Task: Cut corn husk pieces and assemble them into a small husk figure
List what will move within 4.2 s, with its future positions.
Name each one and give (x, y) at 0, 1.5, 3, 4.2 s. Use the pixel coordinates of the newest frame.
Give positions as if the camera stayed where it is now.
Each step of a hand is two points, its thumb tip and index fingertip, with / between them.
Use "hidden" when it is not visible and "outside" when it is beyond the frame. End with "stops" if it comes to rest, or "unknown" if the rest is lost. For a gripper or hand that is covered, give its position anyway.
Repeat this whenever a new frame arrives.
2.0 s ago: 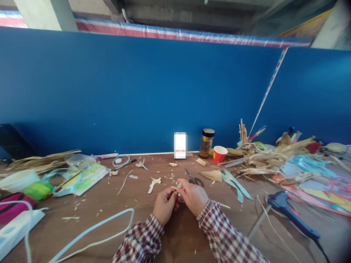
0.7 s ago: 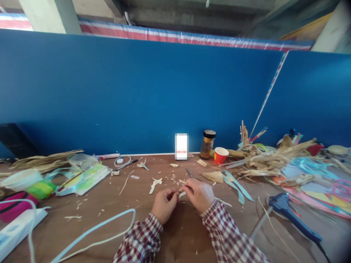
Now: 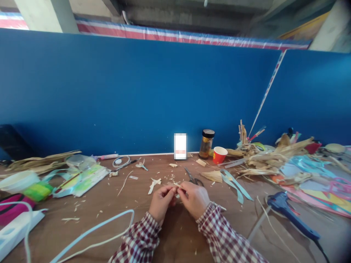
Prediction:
right hand: (180, 188)/(181, 191) (181, 186)/(177, 186) (180, 191)/(175, 187) (183, 185)/(176, 181)

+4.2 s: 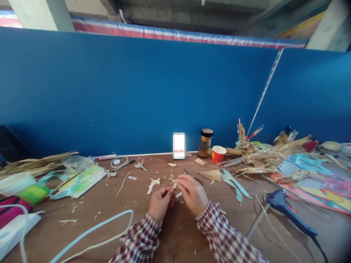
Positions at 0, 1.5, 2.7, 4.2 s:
thin rolled husk stick: (175, 181) (175, 187) (178, 181) (173, 189)
left hand: (176, 188)/(175, 190) (178, 191)/(178, 191) (178, 191)/(176, 195) (176, 189)/(172, 182)
right hand: (182, 185)/(175, 180) (180, 190)/(179, 172) (183, 184)/(181, 172) (179, 191)/(179, 173)

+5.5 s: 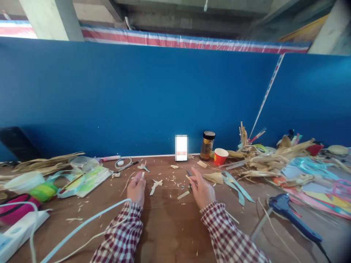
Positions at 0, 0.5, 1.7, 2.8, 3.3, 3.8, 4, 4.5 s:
thin rolled husk stick: (188, 178) (188, 178) (187, 179) (183, 180) (177, 187) stops
tan flat husk strip: (183, 195) (183, 195) (184, 195) (173, 182) (179, 187) stops
left hand: (143, 178)/(143, 172) (144, 178)/(141, 171) (180, 195)/(180, 197) (173, 186)/(172, 185) (181, 192)/(180, 193) stops
right hand: (194, 181)/(193, 168) (193, 182)/(192, 168) (192, 182)/(191, 169) (189, 183)/(184, 180) (182, 189)/(182, 175) (182, 190)/(180, 176) stops

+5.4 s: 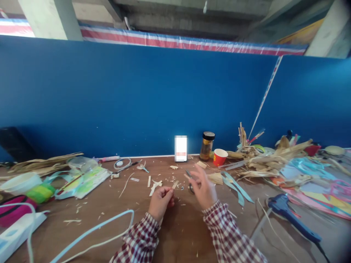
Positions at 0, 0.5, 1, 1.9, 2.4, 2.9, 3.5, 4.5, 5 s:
thin rolled husk stick: (187, 177) (178, 185) (179, 184) (177, 185) (175, 189) (177, 188) (174, 188) (175, 189) (182, 181)
tan flat husk strip: (175, 186) (180, 191) (178, 192) (175, 194) (175, 187) (177, 188) (177, 186) (178, 190) (181, 190)
left hand: (175, 188)/(174, 191) (182, 194)/(180, 198) (184, 199)/(183, 201) (176, 190)/(174, 190) (178, 191)/(177, 189) (178, 190)/(177, 189) (177, 191)/(174, 182) (180, 192)/(180, 197) (181, 193)/(179, 199)
right hand: (193, 179)/(197, 165) (186, 187)/(186, 169) (185, 186)/(184, 172) (183, 188)/(180, 189) (181, 190)/(178, 188) (181, 192)/(179, 183) (180, 192)/(180, 182) (182, 192)/(179, 176) (191, 183)/(188, 172)

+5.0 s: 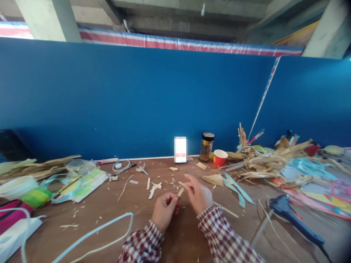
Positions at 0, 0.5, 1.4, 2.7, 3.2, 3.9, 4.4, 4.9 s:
thin rolled husk stick: (182, 183) (177, 181) (175, 189) (176, 188) (174, 193) (187, 178) (184, 182) (184, 182)
tan flat husk strip: (180, 192) (173, 187) (178, 192) (181, 192) (179, 192) stops
left hand: (180, 196)/(179, 201) (175, 191)/(175, 192) (179, 193)/(179, 199) (181, 196)/(182, 200) (180, 196)/(181, 202) (171, 197)/(174, 193) (155, 189)/(154, 189) (152, 191)/(151, 196)
right hand: (191, 185)/(188, 174) (188, 188)/(180, 182) (182, 194)/(175, 190) (182, 191)/(178, 196) (181, 193)/(176, 197) (194, 183)/(189, 179) (190, 186)/(185, 182) (190, 186)/(186, 183)

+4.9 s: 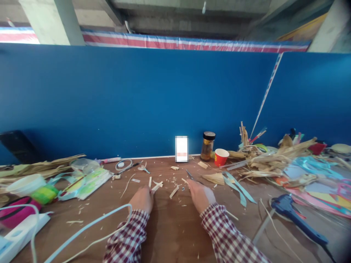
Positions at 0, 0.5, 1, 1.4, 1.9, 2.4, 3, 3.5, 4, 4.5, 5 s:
thin rolled husk stick: (184, 180) (175, 189) (173, 189) (173, 191) (197, 172) (178, 186) (174, 190) (176, 183) (176, 184) (176, 186) (173, 189)
tan flat husk strip: (174, 192) (174, 192) (174, 192) (174, 192) (174, 192) hidden hidden (173, 190) (173, 190) (167, 188) (174, 191)
pale flat husk strip: (156, 188) (172, 186) (176, 190) (178, 190) (177, 189) (175, 189) (178, 192) hidden hidden hidden hidden
left hand: (153, 190)/(152, 194) (174, 190)/(170, 189) (180, 195)/(176, 189) (180, 194)/(180, 200) (181, 195)/(181, 202) (177, 191)/(177, 197) (180, 196)/(180, 203) (178, 198)/(179, 205) (177, 191)/(177, 195) (174, 189)/(172, 190) (178, 194)/(179, 197)
right hand: (190, 185)/(186, 182) (181, 191)/(179, 180) (181, 192)/(180, 196) (180, 192)/(178, 189) (198, 177)/(196, 176) (183, 189)/(181, 182) (182, 190)/(181, 194) (185, 186)/(181, 183) (182, 190)/(179, 186) (182, 189)/(180, 190) (180, 191)/(175, 189)

